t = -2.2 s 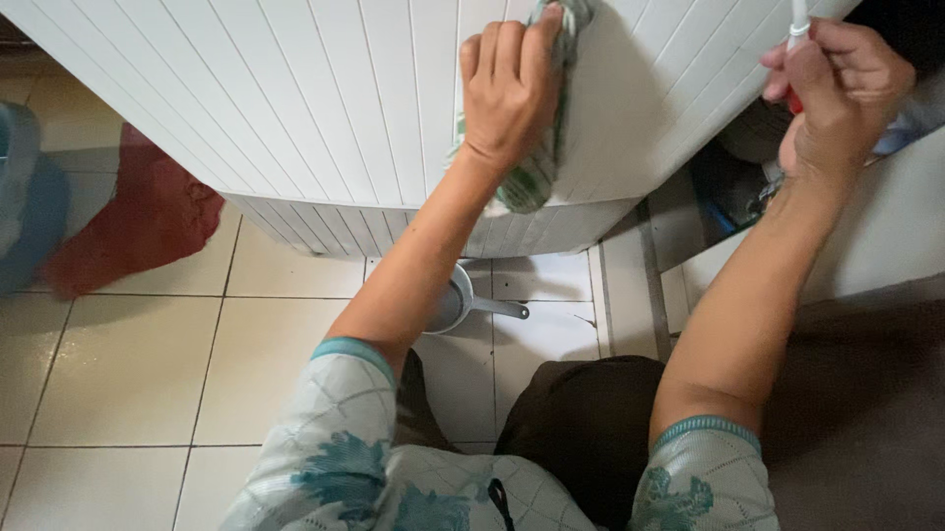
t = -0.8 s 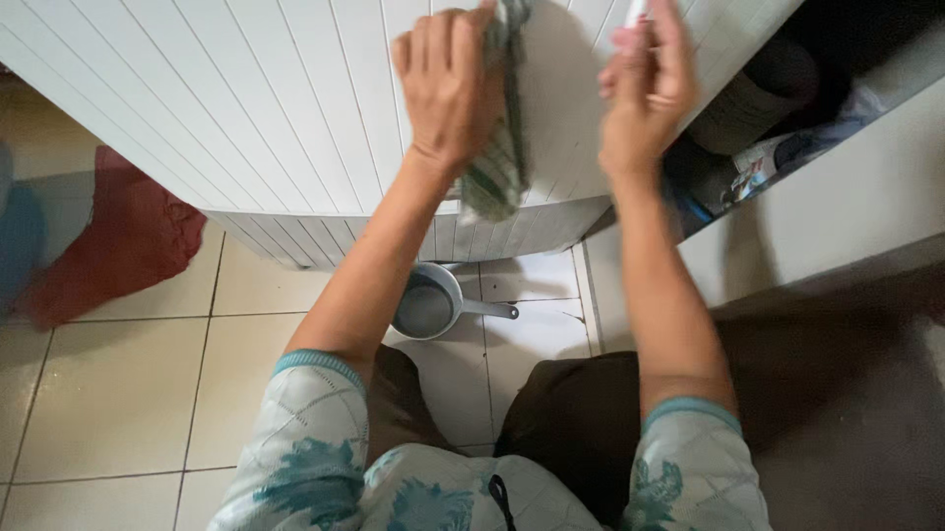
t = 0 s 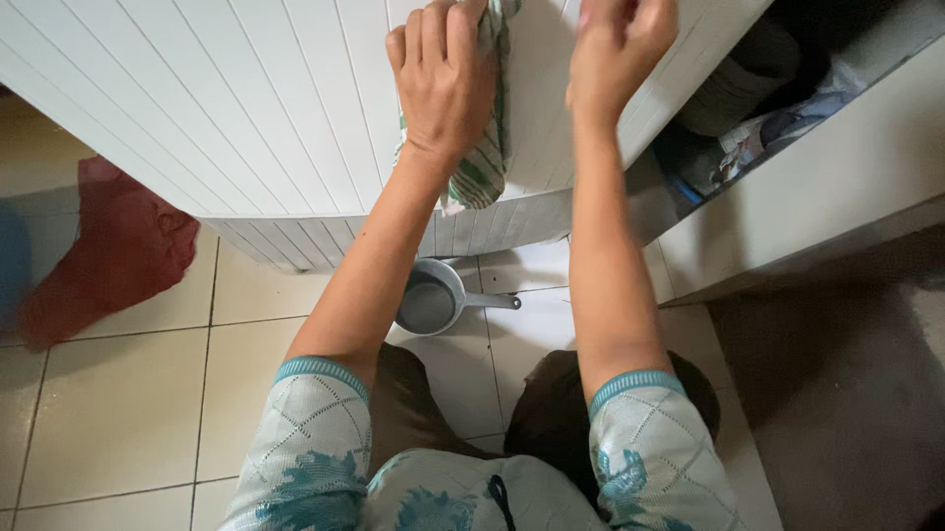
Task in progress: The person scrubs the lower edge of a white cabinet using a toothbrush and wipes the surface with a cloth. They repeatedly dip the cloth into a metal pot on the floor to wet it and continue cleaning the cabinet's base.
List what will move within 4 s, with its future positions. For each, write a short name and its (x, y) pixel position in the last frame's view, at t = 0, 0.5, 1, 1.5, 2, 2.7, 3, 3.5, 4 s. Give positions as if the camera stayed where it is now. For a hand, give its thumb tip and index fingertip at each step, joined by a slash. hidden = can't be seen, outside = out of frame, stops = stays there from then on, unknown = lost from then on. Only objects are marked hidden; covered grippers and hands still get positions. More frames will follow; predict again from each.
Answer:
white and red toothbrush: (616, 18) (610, 24) (585, 76) (571, 108) (558, 130) (563, 71) (530, 140) (550, 59) (538, 71)
left hand: (472, 40)/(475, 1) (474, 42)/outside (472, 43)/outside (469, 48)/(474, 2) (468, 57)/(469, 9) (472, 64)/(468, 16) (468, 65)/(468, 17) (455, 75)/(444, 27) (455, 79)/(442, 30)
right hand: outside (609, 31)/(615, 17) (577, 95)/(589, 69) (563, 125)/(571, 104) (548, 151)/(556, 131) (550, 110)/(552, 93) (525, 157)/(527, 141) (540, 96)/(543, 74) (528, 117)/(529, 101)

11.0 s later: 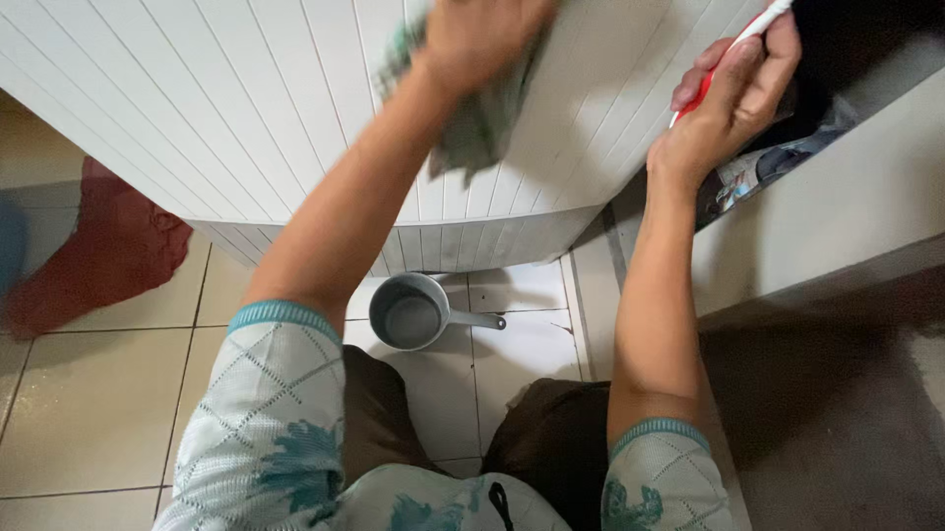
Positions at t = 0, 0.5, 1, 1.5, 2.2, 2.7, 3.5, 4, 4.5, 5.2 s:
green and white striped cloth: hidden (439, 184) (499, 109) (490, 140) (493, 147) (492, 149) (489, 151) (483, 155) stops
white and red toothbrush: (747, 35) (746, 37) (658, 59) (609, 95) (560, 185) (560, 173) (552, 190) (535, 177) (533, 190) (541, 166)
right hand: (755, 46)/(751, 21) (770, 37)/(768, 13) (646, 79)/(648, 64) (601, 124)/(595, 120) (555, 196)/(553, 194) (556, 186)/(553, 186) (548, 200)/(542, 203) (534, 189)/(532, 182) (532, 200)/(529, 195) (537, 187)/(531, 179)

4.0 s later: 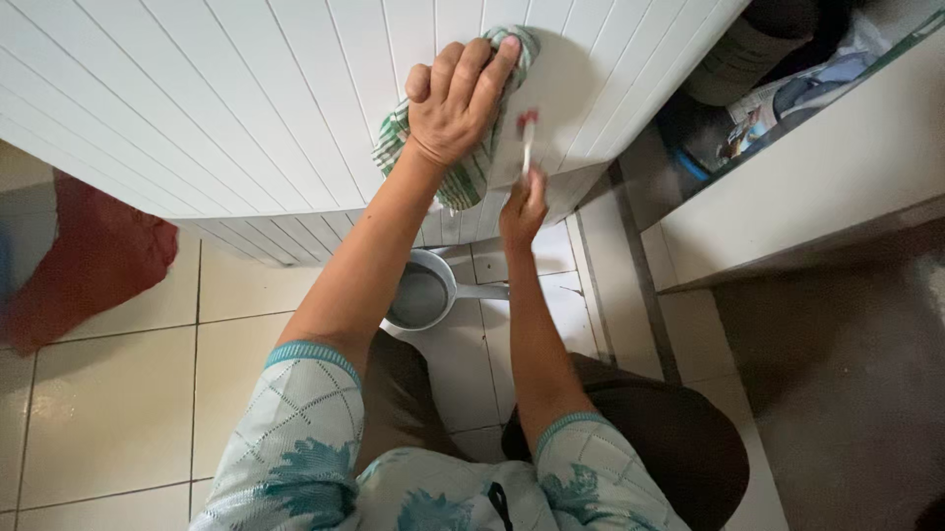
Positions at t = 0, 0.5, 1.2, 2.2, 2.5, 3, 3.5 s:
white and red toothbrush: (527, 162) (526, 175) (532, 149) (531, 143) (508, 171) (535, 140) (528, 124)
left hand: (492, 74)/(507, 38) (498, 72)/(511, 32) (491, 82)/(507, 47) (508, 93)/(514, 52) (490, 85)/(506, 52) (478, 88)/(494, 55) (479, 86)/(494, 54)
right hand: (527, 176)/(524, 168) (526, 186)/(522, 180) (530, 172)/(523, 163) (529, 164)/(525, 155) (512, 189)/(510, 182) (530, 163)/(524, 158) (528, 159)/(527, 147)

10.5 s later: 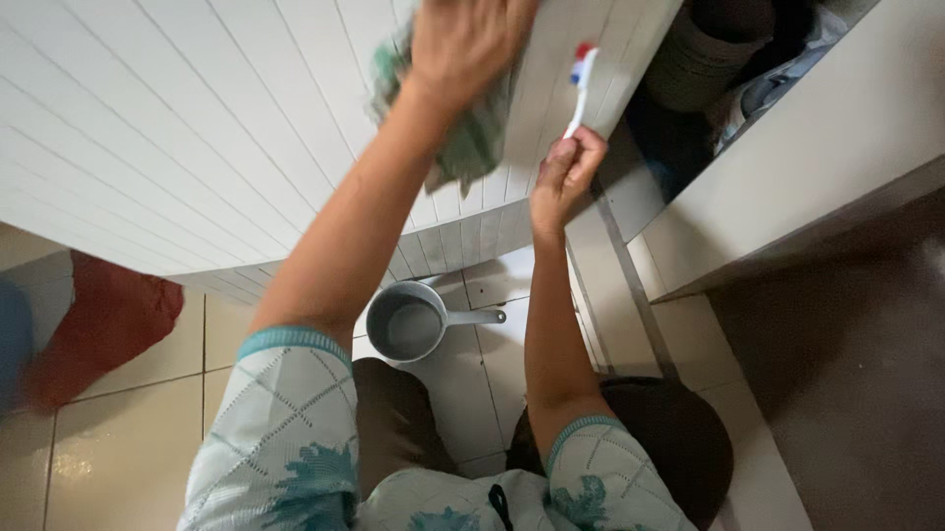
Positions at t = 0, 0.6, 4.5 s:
green and white striped cloth: hidden (455, 160) (408, 159)
white and red toothbrush: (577, 115) (555, 150) (454, 250)
right hand: (570, 145)/(571, 136) (549, 162)/(556, 150) (469, 261)/(464, 252)

